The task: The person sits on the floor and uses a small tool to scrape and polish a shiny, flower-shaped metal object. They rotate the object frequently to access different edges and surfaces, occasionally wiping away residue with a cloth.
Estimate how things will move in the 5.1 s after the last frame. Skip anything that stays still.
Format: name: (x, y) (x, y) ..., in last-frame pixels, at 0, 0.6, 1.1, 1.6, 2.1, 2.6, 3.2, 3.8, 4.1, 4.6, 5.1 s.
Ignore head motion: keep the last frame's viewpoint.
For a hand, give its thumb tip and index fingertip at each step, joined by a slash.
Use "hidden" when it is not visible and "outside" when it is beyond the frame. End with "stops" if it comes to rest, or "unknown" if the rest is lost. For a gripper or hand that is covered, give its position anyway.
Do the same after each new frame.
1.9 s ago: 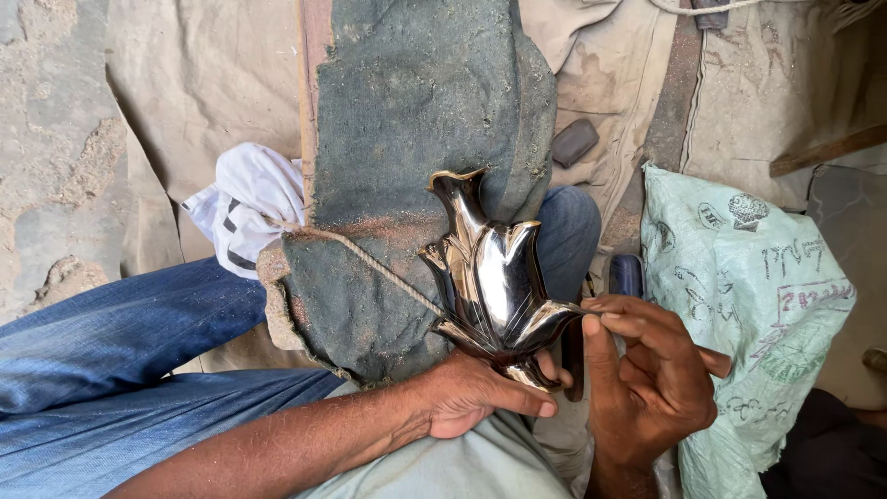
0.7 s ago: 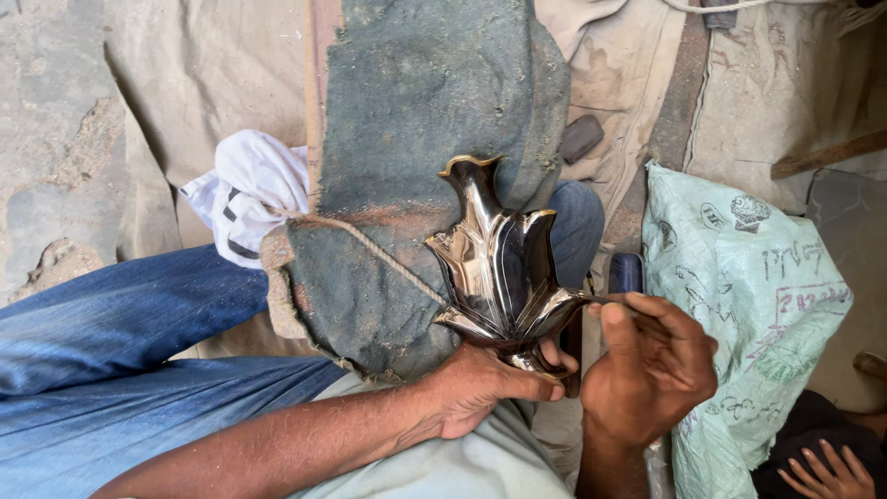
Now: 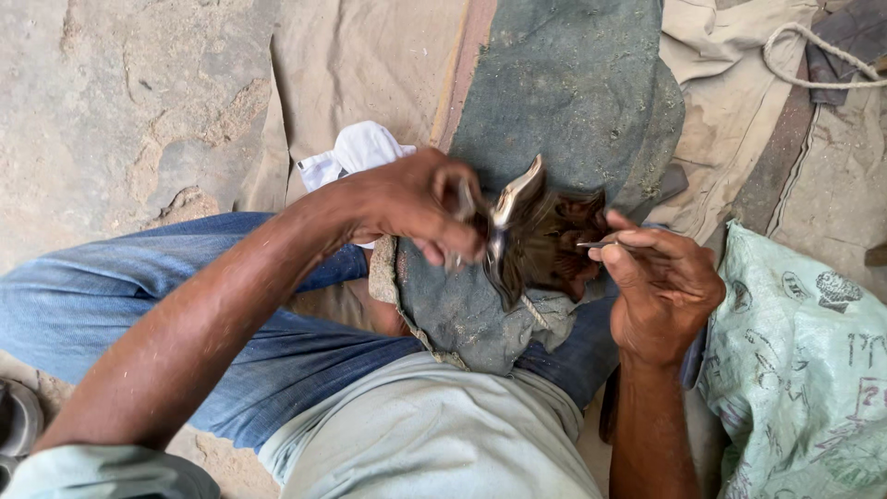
shiny flower-shaped metal ornament: (538, 238) (552, 215) (575, 203) (582, 201) (592, 201) (590, 200) stops
small wooden-handled scraping tool: (640, 249) (643, 282) (652, 245) (633, 247) (645, 234) (637, 252) (620, 257) (607, 270) (599, 277) (616, 272) (610, 277)
left hand: (474, 252)/(487, 217) (525, 164)/(529, 120) (575, 129)/(577, 119) (590, 133)/(584, 121) (595, 132)/(592, 119) (590, 125)/(590, 121) (586, 127)/(584, 120) (587, 127)/(589, 102) (588, 125)/(589, 114) (584, 127)/(583, 111) (583, 129)/(583, 109)
right hand: (608, 245)/(624, 236) (651, 264)/(664, 257) (611, 241)/(635, 225) (586, 231)/(602, 223) (603, 222)/(626, 206) (586, 242)/(604, 231) (580, 233)/(592, 228) (570, 242)/(573, 239) (565, 252)/(564, 249) (579, 248)/(586, 243) (574, 253)/(578, 248)

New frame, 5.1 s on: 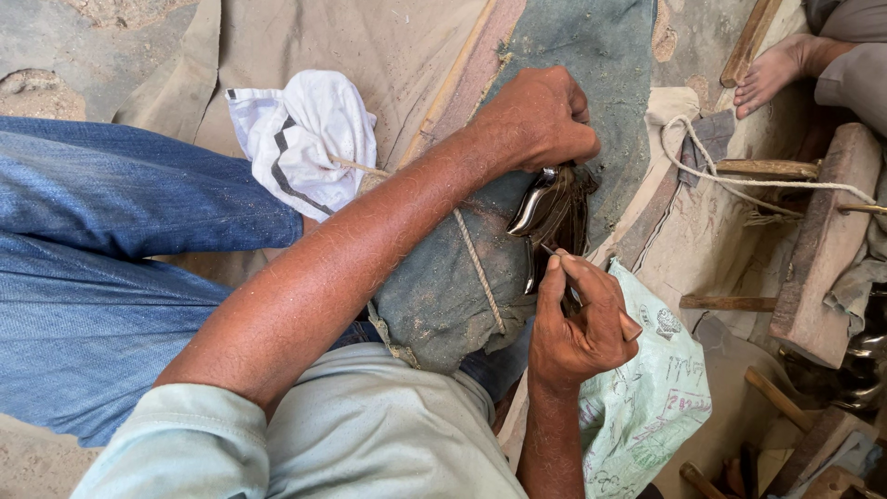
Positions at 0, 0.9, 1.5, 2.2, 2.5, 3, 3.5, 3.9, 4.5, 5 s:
shiny flower-shaped metal ornament: (554, 211) (539, 226) (559, 251) (520, 218) (526, 192) (522, 196) (527, 195) (525, 199) (522, 198) (534, 199)
small wooden-handled scraping tool: (589, 288) hidden hidden (585, 347) (557, 305) (554, 288) (555, 288) (555, 291) (572, 294) (574, 299)
left hand: (574, 148)/(570, 129) (558, 158)/(574, 144) (571, 192)/(608, 162) (541, 125)/(546, 109) (609, 109)/(588, 107) (594, 114)/(580, 111) (600, 117)/(586, 111) (599, 119)/(592, 113) (596, 119)/(575, 111) (611, 119)/(591, 114)
right hand: (556, 261)/(568, 258) (568, 349)/(591, 353) (601, 384)/(623, 379) (558, 332)/(571, 327) (519, 295)/(541, 287) (520, 278)/(535, 273) (520, 272)/(535, 271) (516, 286)/(530, 282) (533, 293)/(547, 288) (530, 281)/(545, 274)

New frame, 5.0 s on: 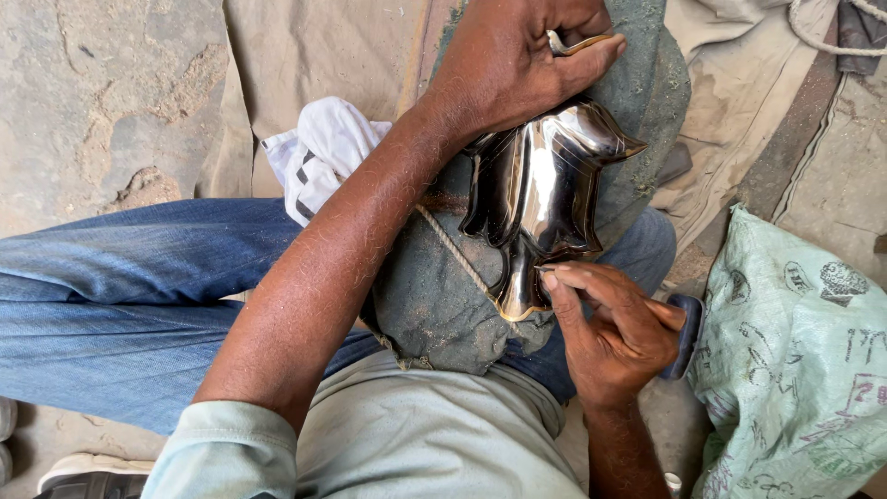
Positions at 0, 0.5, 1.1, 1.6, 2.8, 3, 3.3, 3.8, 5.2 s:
shiny flower-shaped metal ornament: (543, 177) (553, 178) (492, 226) (454, 275) (455, 271) (453, 268) (449, 264) (450, 261) (457, 327)
small wooden-handled scraping tool: (610, 292) (619, 296) (644, 335) (647, 321) (658, 345) (655, 353) (643, 369) (637, 355) (642, 329)
left hand: (617, 49)/(595, 50) (627, 49)/(596, 48) (503, 171)/(449, 112) (447, 309)/(386, 248) (454, 298)/(381, 243) (452, 293)/(377, 242) (444, 286)/(368, 246) (441, 276)/(376, 232) (396, 408)/(415, 331)
right hand: (552, 276)/(565, 267) (559, 303)/(569, 290) (598, 319)/(613, 309) (590, 308)/(605, 297) (592, 326)/(606, 324) (590, 327)/(605, 326) (590, 332)/(602, 334) (587, 318)/(602, 317) (595, 308)/(611, 308)

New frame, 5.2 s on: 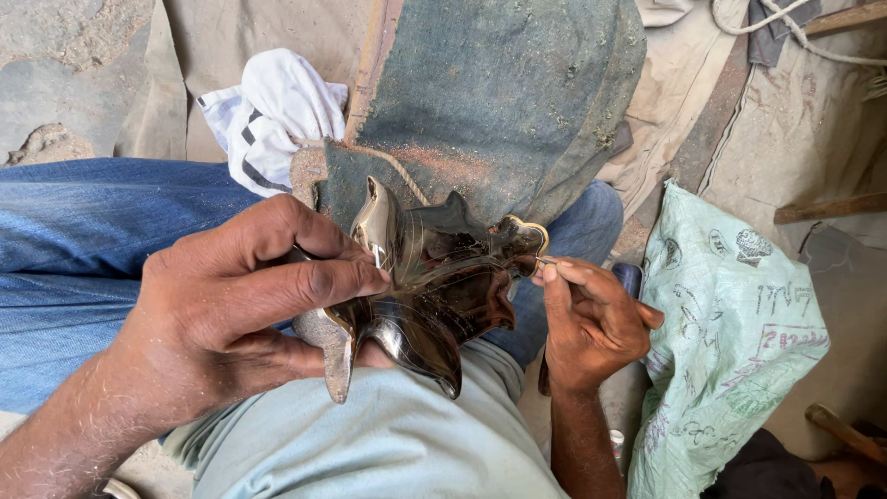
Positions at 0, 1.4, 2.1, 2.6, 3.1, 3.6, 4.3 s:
shiny flower-shaped metal ornament: (423, 277) (451, 273) (442, 270) (443, 272) (444, 279) (437, 271) (433, 273)
small wooden-handled scraping tool: (596, 287) (605, 262) (607, 285) (607, 288) (590, 303) (583, 303) (573, 312)
left hand: (358, 367)/(378, 279) (309, 371)/(417, 330) (334, 365)/(416, 319) (347, 362)/(429, 316) (337, 387)/(420, 314) (340, 368)/(417, 292) (332, 358)/(408, 284)
right hand: (552, 270)/(567, 267) (552, 265)/(568, 256) (555, 275)/(570, 272) (555, 271)/(572, 271) (548, 279)/(566, 276) (543, 279)/(556, 282) (530, 287)/(546, 290)

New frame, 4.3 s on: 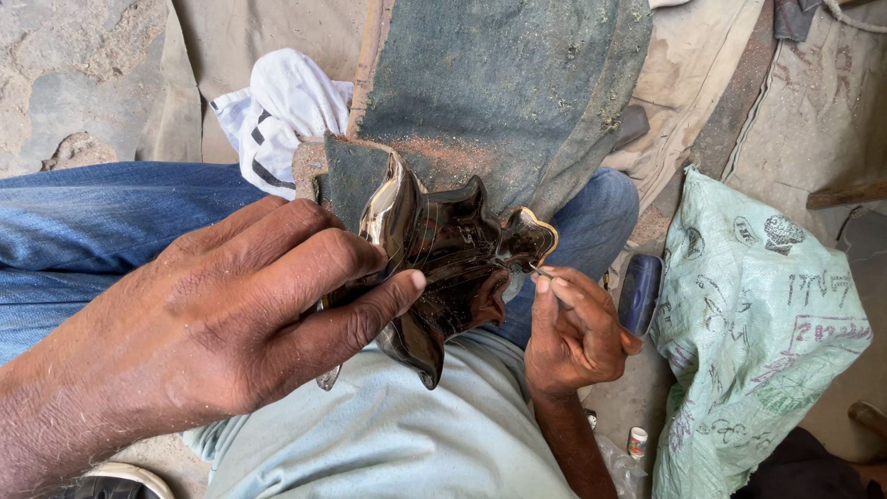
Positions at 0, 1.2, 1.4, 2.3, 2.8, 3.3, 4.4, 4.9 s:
shiny flower-shaped metal ornament: (432, 263) (502, 119) (499, 124) stops
small wooden-handled scraping tool: (586, 305) (595, 253) (600, 248) (586, 239) (585, 246) (569, 264) (586, 247) (583, 251)
left hand: (331, 351)/(406, 275) outside (560, 11)/outside (555, 33)/(518, 10) (560, 32)/(520, 7) (568, 31)/(533, 4) (559, 33)/(520, 7) (561, 30)/(522, 5)
right hand: (541, 280)/(557, 283) (546, 251)/(567, 238) (549, 238)/(572, 228) (547, 215)/(566, 205) (543, 222)/(557, 218) (534, 233)/(542, 234) (546, 225)/(563, 218) (543, 230)/(558, 224)

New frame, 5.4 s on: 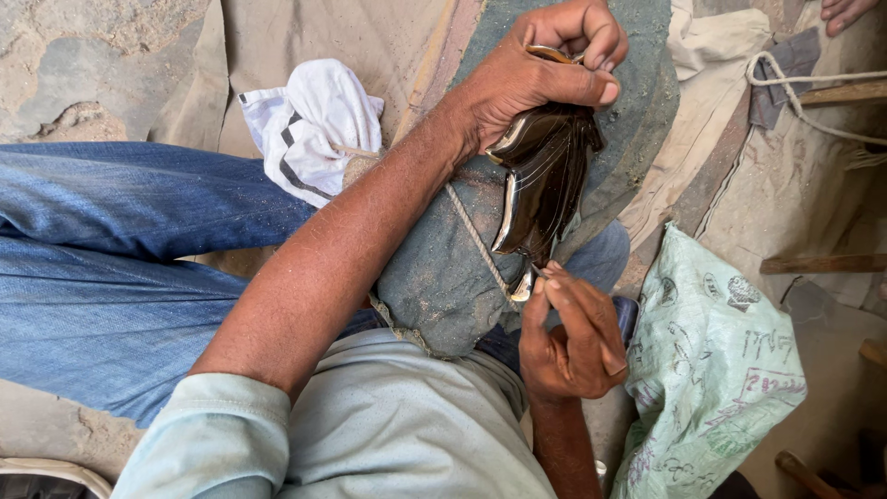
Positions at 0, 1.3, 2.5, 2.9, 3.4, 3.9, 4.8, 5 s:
shiny flower-shaped metal ornament: (545, 169) (558, 168) (556, 170) (547, 171) (545, 172) (549, 173) (571, 197) (573, 197)
small wooden-handled scraping tool: (578, 319) (608, 294) (615, 289) (607, 284) (606, 293) (601, 314) (632, 259) (629, 258)
left hand: (612, 99)/(589, 74) (629, 94)/(611, 69) (621, 98)/(601, 74) (616, 101)/(592, 74) (613, 108)/(593, 81) (624, 96)/(616, 76) (657, 111)/(663, 104) (659, 110)/(662, 105)
right hand: (542, 284)/(552, 288) (557, 280)/(569, 276) (569, 274)/(582, 271) (564, 270)/(577, 269) (557, 280)/(571, 280) (556, 296)/(573, 296) (577, 249)/(594, 240) (574, 250)/(590, 241)

